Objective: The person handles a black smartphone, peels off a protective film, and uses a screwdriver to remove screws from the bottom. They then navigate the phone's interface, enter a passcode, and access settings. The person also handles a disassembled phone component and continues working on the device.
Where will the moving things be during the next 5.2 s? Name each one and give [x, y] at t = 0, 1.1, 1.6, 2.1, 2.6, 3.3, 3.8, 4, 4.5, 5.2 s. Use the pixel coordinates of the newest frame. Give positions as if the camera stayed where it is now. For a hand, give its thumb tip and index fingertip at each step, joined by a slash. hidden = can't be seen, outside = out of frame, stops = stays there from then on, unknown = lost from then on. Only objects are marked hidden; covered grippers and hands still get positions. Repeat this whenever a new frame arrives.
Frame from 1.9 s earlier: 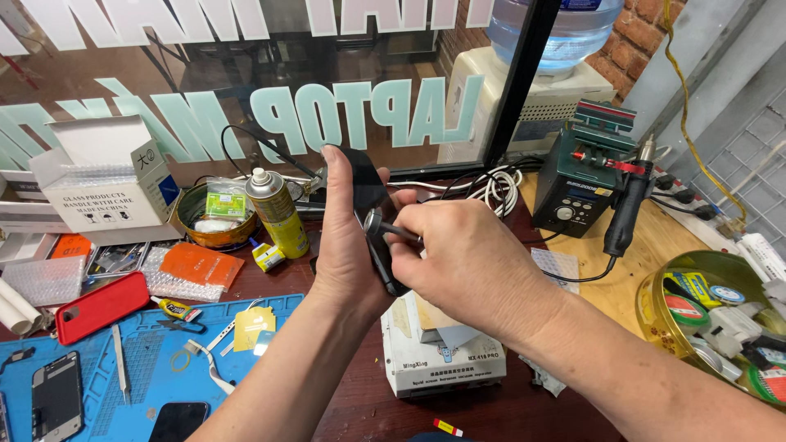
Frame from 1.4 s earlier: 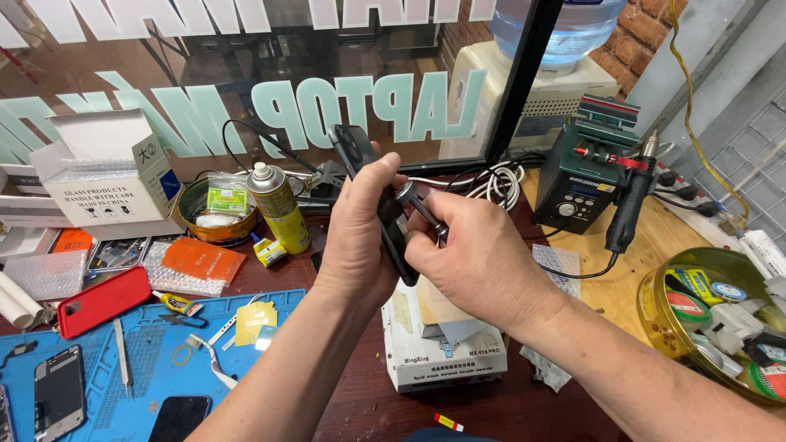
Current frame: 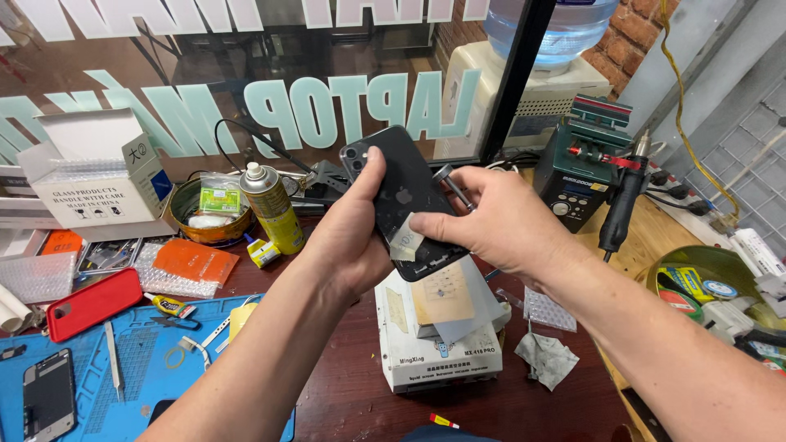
black smartphone: [405, 203] [465, 168] [465, 172] [469, 162] [469, 168] [469, 177] [471, 178] [467, 176] [440, 182] [390, 190]
precision screwdriver with round cap: [464, 200] [517, 190] [517, 189] [519, 185] [518, 190] [519, 196] [518, 198] [516, 196] [486, 199] [444, 217]
strip of masking tape with handwriting: [407, 238] [445, 207] [446, 206] [444, 195] [445, 204] [447, 215] [457, 215] [452, 211] [441, 216] [425, 214]
left hand: [374, 151]/[425, 168] [417, 211]/[417, 223] [419, 210]/[418, 221] [427, 211]/[425, 201] [426, 216]/[423, 224] [421, 225]/[426, 233] [423, 223]/[432, 226] [422, 220]/[431, 221] [371, 124]/[460, 163] [349, 151]/[397, 179]
right hand: [419, 227]/[429, 206] [466, 191]/[463, 177] [470, 192]/[465, 182] [473, 183]/[472, 171] [472, 193]/[471, 175] [475, 199]/[470, 186] [482, 198]/[467, 195] [482, 195]/[469, 192] [476, 190]/[451, 192] [414, 229]/[424, 216]

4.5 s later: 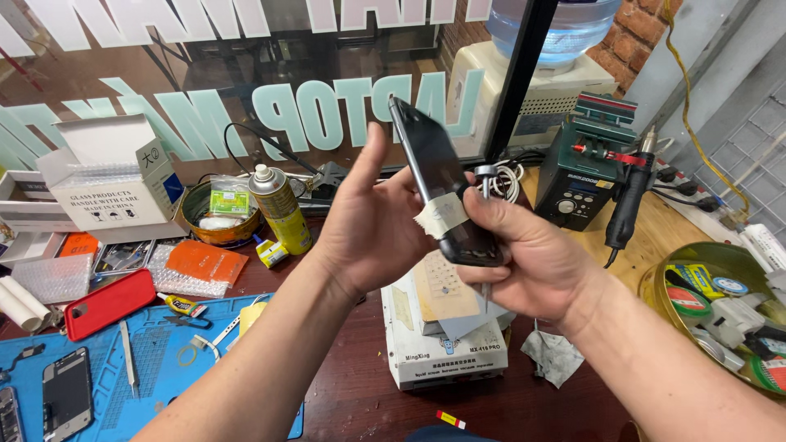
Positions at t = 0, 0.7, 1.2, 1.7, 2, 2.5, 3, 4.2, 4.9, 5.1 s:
black smartphone: [440, 180] [391, 190] [378, 223] [380, 222] [393, 228] [413, 206] [406, 209] [436, 209] [428, 203] [430, 202]
precision screwdriver with round cap: [485, 196] [444, 215] [474, 184] [418, 245] [427, 219] [462, 222] [503, 196] [509, 207] [487, 233] [525, 200]
strip of masking tape with handwriting: [441, 215] [426, 213] [416, 211] [391, 204] [398, 214] hidden hidden hidden hidden hidden
left hand: [371, 125]/[459, 162] [351, 152]/[398, 179] [340, 157]/[392, 188] [342, 166]/[413, 184] [354, 160]/[414, 177] [405, 151]/[401, 160] [350, 188]/[427, 181] [389, 176]/[467, 186] [383, 169]/[453, 177] [383, 170]/[453, 182]
right hand: [475, 188]/[451, 191] [414, 227]/[424, 215] [443, 191]/[437, 208] [393, 259]/[394, 226] [412, 222]/[405, 204] [425, 239]/[422, 232] [462, 200]/[462, 189] [469, 210]/[460, 170] [445, 268]/[453, 184] [482, 202]/[489, 174]

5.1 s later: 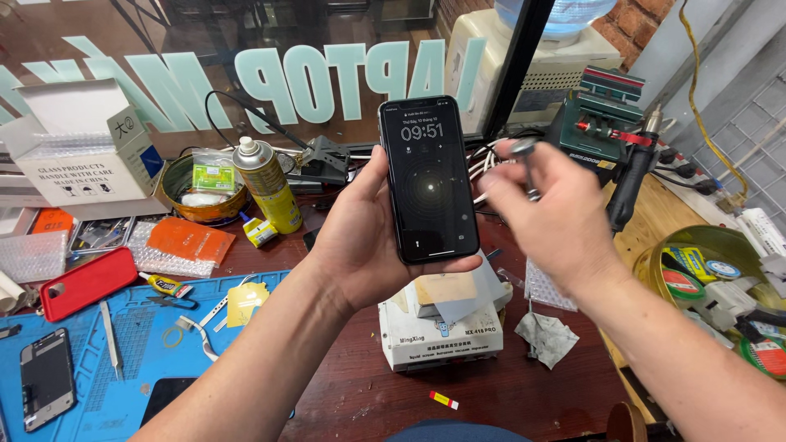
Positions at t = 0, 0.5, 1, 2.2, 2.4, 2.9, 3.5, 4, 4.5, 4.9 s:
black smartphone: [429, 179] [425, 180] [426, 182] [414, 208] [408, 206] [405, 218] [414, 205] [416, 201] [460, 171] [517, 175]
precision screwdriver with round cap: [529, 179] [512, 226] [490, 233] [447, 235] [459, 264] [505, 240] [536, 224] [538, 210] [511, 194] [530, 294]
strip of masking tape with handwriting: hidden hidden hidden hidden hidden hidden hidden hidden [453, 164] [512, 161]
left hand: [379, 143]/[454, 158] [374, 142]/[453, 160] [374, 146]/[453, 159] [374, 169]/[441, 182] [361, 170]/[428, 181] [359, 180]/[425, 194] [365, 169]/[433, 182] [366, 166]/[435, 178] [376, 143]/[444, 169] [383, 130]/[462, 164]
right hand: [484, 181]/[491, 150] [507, 211]/[465, 186] [489, 226]/[447, 184] [463, 227]/[413, 186] [464, 258]/[418, 222] [508, 235]/[470, 202] [507, 214]/[479, 200] [506, 196]/[493, 177] [471, 197]/[451, 205] [590, 184]/[483, 174]

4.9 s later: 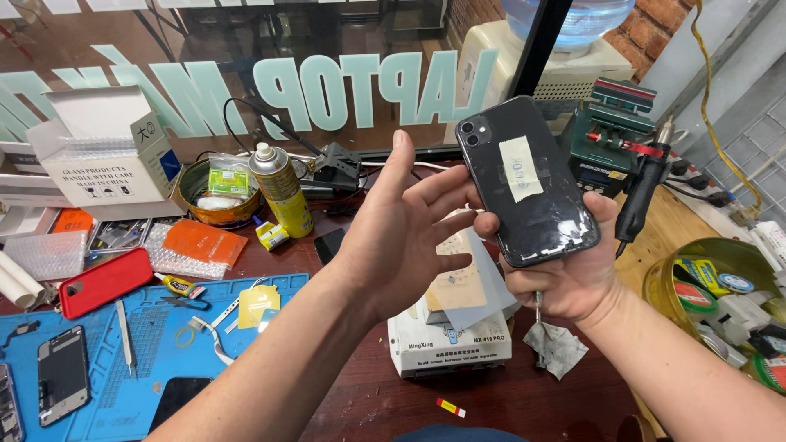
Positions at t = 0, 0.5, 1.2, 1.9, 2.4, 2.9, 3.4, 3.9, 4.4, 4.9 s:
black smartphone: [526, 182] [525, 196] [533, 210] [407, 204] [398, 208] [400, 214] [399, 210] [400, 209] [399, 205] [396, 203]
precision screwdriver with round cap: [538, 301] [525, 309] [529, 317] [489, 193] [452, 249] [437, 223] [453, 251] [460, 240] [489, 235] [478, 251]
strip of masking tape with handwriting: [521, 168] [525, 189] [533, 203] hidden hidden hidden hidden hidden hidden hidden
left hand: [395, 136]/[471, 170] [420, 120]/[492, 165] [446, 115]/[510, 168] [344, 168]/[435, 171] [341, 171]/[416, 175] [351, 170]/[426, 174] [340, 171]/[420, 175] [343, 169]/[425, 173] [339, 165]/[422, 169] [333, 166]/[422, 171]
right hand: [598, 192]/[492, 181] [556, 250]/[496, 221] [555, 277]/[487, 232] [451, 200]/[451, 182] [468, 255]/[419, 232] [455, 231]/[397, 195] [468, 256]/[417, 233] [464, 239]/[418, 212] [487, 230]/[447, 218] [465, 242]/[432, 226]

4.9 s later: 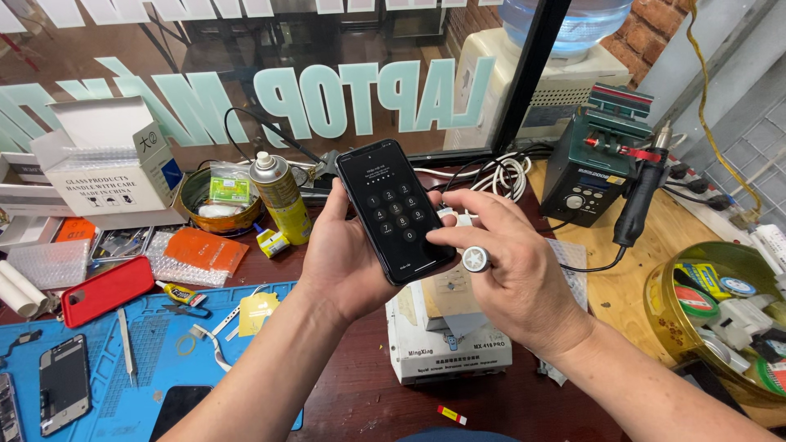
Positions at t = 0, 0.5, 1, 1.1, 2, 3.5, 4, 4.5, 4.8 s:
black smartphone: [395, 211] [399, 215] [401, 225] [397, 227] [389, 215] [399, 218] [415, 221] stops
precision screwdriver with round cap: [478, 260] [458, 244] [496, 240] [498, 232] [471, 226] [463, 227] [479, 183] [473, 232] [465, 217]
left hand: [333, 175]/[421, 180] [344, 174]/[426, 180] [341, 183]/[423, 189] [340, 184]/[425, 188] [329, 175]/[415, 181] [342, 169]/[425, 179] [361, 162]/[452, 185] [353, 168]/[426, 180] [359, 167]/[431, 179]
right hand: [464, 251]/[431, 235] [467, 240]/[422, 214] [484, 233]/[457, 208] [486, 224]/[459, 202] [425, 238]/[427, 192] [450, 227]/[416, 215] [464, 180]/[442, 141] [446, 231]/[422, 211] [443, 224]/[422, 199]

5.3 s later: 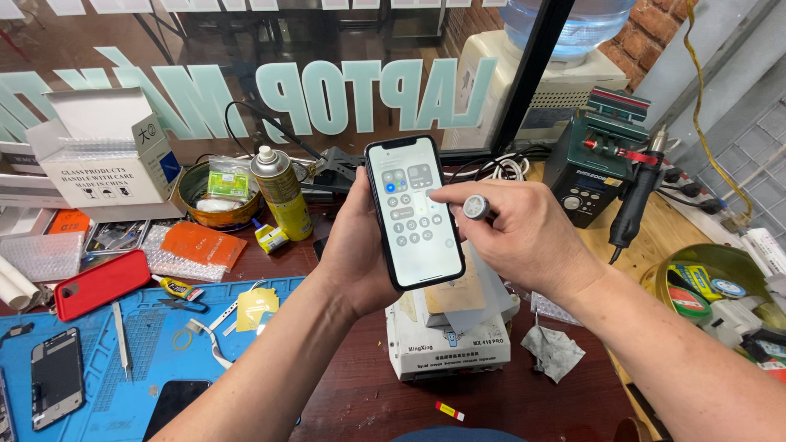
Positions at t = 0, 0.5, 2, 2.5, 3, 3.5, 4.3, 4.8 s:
precision screwdriver with round cap: [481, 211] [475, 248] [488, 260] [472, 248] [481, 238] [475, 243] [451, 247] [471, 223]
right hand: [458, 215]/[439, 197] [431, 269]/[432, 185] [460, 255]/[441, 238] [447, 244]/[428, 214] [465, 233]/[447, 215] [455, 234]/[441, 213] [458, 253]/[415, 216] [465, 226]/[432, 184]

